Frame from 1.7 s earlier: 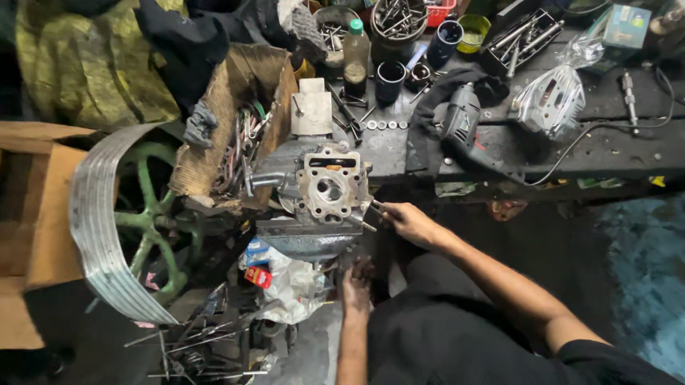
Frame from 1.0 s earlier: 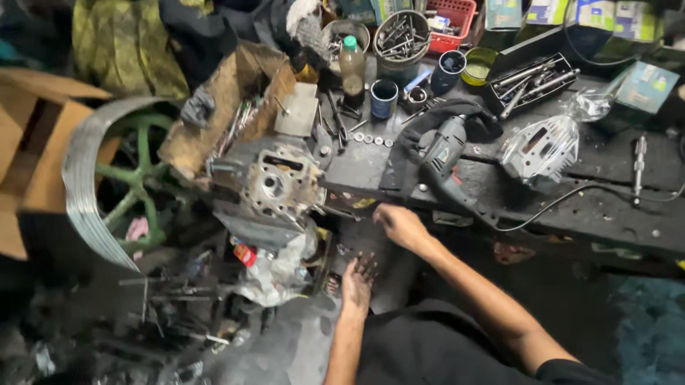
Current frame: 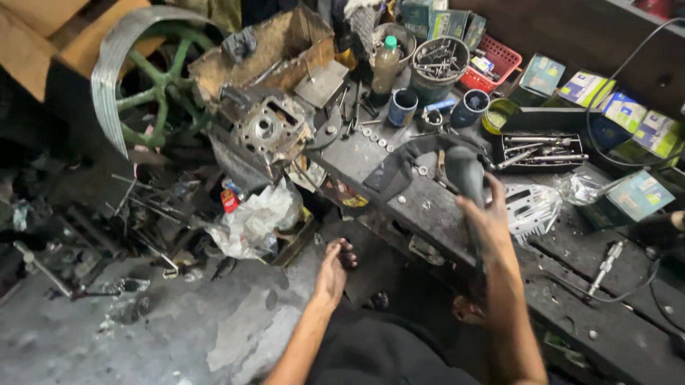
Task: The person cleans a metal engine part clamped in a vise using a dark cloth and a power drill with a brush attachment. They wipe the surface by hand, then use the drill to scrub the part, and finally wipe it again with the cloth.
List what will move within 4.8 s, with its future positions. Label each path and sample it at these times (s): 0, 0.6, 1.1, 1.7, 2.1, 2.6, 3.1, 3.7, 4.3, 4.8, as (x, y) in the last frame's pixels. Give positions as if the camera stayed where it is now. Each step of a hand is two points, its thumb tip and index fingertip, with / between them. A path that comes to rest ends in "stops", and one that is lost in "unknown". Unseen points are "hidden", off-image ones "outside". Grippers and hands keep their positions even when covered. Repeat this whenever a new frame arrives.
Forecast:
grey corded power drill: (467, 180) (373, 225) (367, 243) (351, 236) (351, 228) stops
left hand: (337, 246)/(343, 240) (375, 194)/(384, 196) (371, 242)/(378, 220) (353, 217)/(350, 214) (352, 209)/(348, 205) (351, 206)/(346, 202) stops
right hand: (459, 201)/(483, 174) (393, 282)/(391, 233) (385, 271)/(378, 272) (360, 246)/(366, 250) (361, 236)/(371, 243) (360, 233)/(366, 240) (360, 234)/(373, 238) (360, 231)/(373, 236) (358, 230)/(371, 230) (357, 242)/(371, 237)

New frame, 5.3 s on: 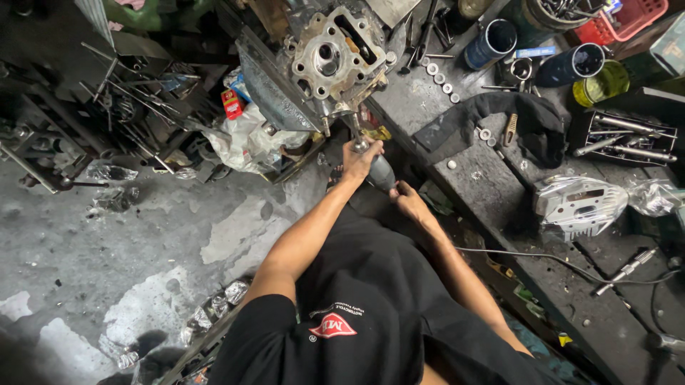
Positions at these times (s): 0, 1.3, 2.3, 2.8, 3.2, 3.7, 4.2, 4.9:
right hand: (387, 185)/(387, 182) (390, 191)/(393, 185) (389, 189)/(389, 190) stops

